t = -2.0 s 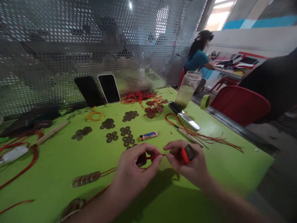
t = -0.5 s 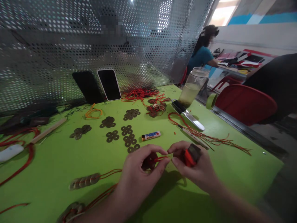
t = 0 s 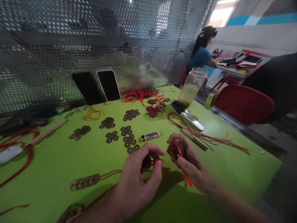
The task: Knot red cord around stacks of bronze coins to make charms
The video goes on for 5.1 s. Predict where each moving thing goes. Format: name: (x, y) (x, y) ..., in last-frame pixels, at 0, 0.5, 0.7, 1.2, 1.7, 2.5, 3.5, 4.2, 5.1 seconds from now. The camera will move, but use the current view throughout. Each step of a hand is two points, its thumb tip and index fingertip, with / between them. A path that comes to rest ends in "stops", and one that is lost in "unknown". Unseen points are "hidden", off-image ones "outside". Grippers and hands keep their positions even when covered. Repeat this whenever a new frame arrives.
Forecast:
red-handled utility knife: (184, 165) (168, 154) (168, 156) (172, 167) (172, 170) (171, 175) hidden (188, 164) (184, 160)
round coin cluster charm with red cord: (74, 213) (73, 214) (71, 215) (69, 217) (70, 217) (72, 211) (150, 209) (71, 209) (96, 201)
left hand: (158, 160)/(163, 158) (161, 161)/(166, 168) (161, 163)/(167, 166) (163, 163)/(166, 152) (162, 159)/(164, 160) (168, 166)/(178, 171) (168, 191)/(168, 199) (167, 158)/(165, 161) (162, 153)/(158, 151)
right hand: (175, 158)/(169, 144) (164, 163)/(165, 164) (166, 162)/(164, 165) (173, 162)/(165, 170) unknown

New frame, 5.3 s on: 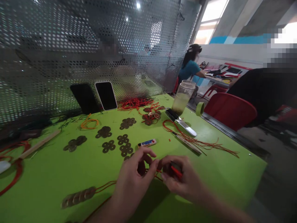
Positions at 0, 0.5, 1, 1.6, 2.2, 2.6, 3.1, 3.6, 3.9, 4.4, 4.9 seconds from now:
red-handled utility knife: (176, 170) (177, 164) (169, 177) (172, 179) (172, 180) (174, 182) (172, 182) (174, 184) (170, 177) (171, 176) (186, 171)
round coin cluster charm with red cord: (95, 213) (94, 213) (96, 211) (98, 210) (98, 211) (98, 211) (97, 212) (97, 214) (101, 208) stops
left hand: (158, 161)/(155, 160) (159, 164)/(160, 166) (158, 162)/(158, 162) (160, 166)/(160, 167) (161, 170)/(162, 171) (161, 171)/(163, 173) (162, 172)/(164, 174) (163, 172)/(165, 174) (161, 172)/(163, 174) stops
right hand: (164, 175)/(160, 175) (164, 163)/(164, 166) (162, 164)/(154, 156) (166, 165)/(154, 166) (168, 167)/(159, 175) (168, 169)/(158, 171) (169, 170)/(158, 176) (171, 171)/(159, 170) (171, 173)/(157, 174) (170, 172)/(160, 173) (167, 173)/(167, 169)

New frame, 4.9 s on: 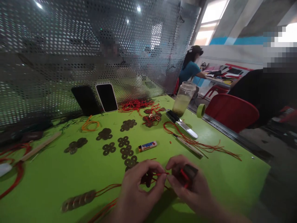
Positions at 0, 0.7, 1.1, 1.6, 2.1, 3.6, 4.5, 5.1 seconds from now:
red-handled utility knife: (187, 175) (182, 172) (182, 172) (182, 171) (177, 153) (177, 147) (177, 155) (177, 155)
round coin cluster charm with red cord: (100, 213) (99, 215) (99, 215) (99, 216) outside outside outside outside
left hand: (161, 174)/(163, 177) (163, 171)/(164, 174) (162, 172)/(162, 176) (162, 172)/(163, 176) (164, 175)/(164, 177) outside outside outside
right hand: (167, 177)/(167, 173) (166, 170)/(166, 173) (165, 171)/(165, 177) (175, 160)/(172, 161) (179, 142)/(178, 140) (178, 151)/(175, 141) (178, 186)/(174, 185) (188, 174)/(183, 176)

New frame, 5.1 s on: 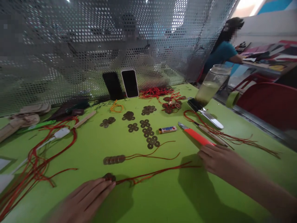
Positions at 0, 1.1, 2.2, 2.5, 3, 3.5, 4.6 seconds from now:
round coin cluster charm with red cord: (110, 178) (110, 179) (110, 177) (110, 178) (110, 178) (104, 181) (107, 195)
left hand: (91, 197)/(114, 188) (94, 201)/(113, 188) (92, 201)/(113, 188) (94, 200)/(113, 187) (93, 199)/(113, 188) (102, 196)/(115, 184) (115, 193)/(115, 190)
right hand: (207, 157)/(201, 159) (206, 181)/(190, 174) (204, 170)/(196, 164) (208, 169)/(200, 166) (204, 165)/(196, 162) (204, 164)/(192, 162) (120, 192)/(121, 189)

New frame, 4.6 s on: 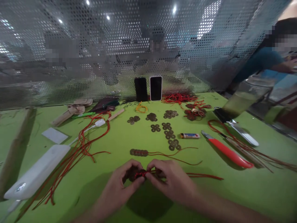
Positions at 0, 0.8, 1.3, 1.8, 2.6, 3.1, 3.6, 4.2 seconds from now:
red-handled utility knife: (227, 152) (227, 152) (227, 152) (227, 152) (227, 152) (227, 152) (227, 152) (232, 147)
round coin cluster charm with red cord: (138, 175) (135, 173) (129, 172) (130, 178) (128, 172) (130, 171) (131, 171) (139, 170)
left hand: (143, 176)/(142, 174) (143, 174)/(140, 178) (136, 172)/(131, 178) (138, 177)/(133, 182) (138, 174)/(132, 178) (138, 173)/(130, 179) (134, 170)/(130, 153) (210, 153)/(207, 165)
right hand: (147, 177)/(147, 175) (173, 172)/(171, 176) (214, 168)/(213, 178) (226, 170)/(227, 174) (226, 165)/(225, 169) (226, 159)/(227, 162) (223, 166)/(222, 169) (222, 147)/(215, 145)

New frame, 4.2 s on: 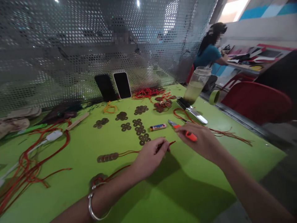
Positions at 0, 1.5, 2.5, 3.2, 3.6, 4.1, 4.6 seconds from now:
red-handled utility knife: (185, 132) (176, 152) (170, 155) (172, 157) (170, 158) (170, 159) (168, 161)
round coin cluster charm with red cord: (98, 182) (98, 177) (126, 164) (123, 165) (162, 154) (163, 153) (166, 159)
left hand: (169, 142)/(169, 153) (161, 136)/(161, 144) (165, 145)/(162, 147) (165, 144)/(165, 144) (165, 149)/(163, 150) (167, 149)/(166, 154) (170, 154)/(167, 158)
right hand: (179, 134)/(176, 133) (162, 133)/(166, 147) (162, 147)/(173, 163) (164, 148)/(175, 164) (162, 148)/(172, 166) (165, 150)/(173, 167) (168, 158)/(174, 170)

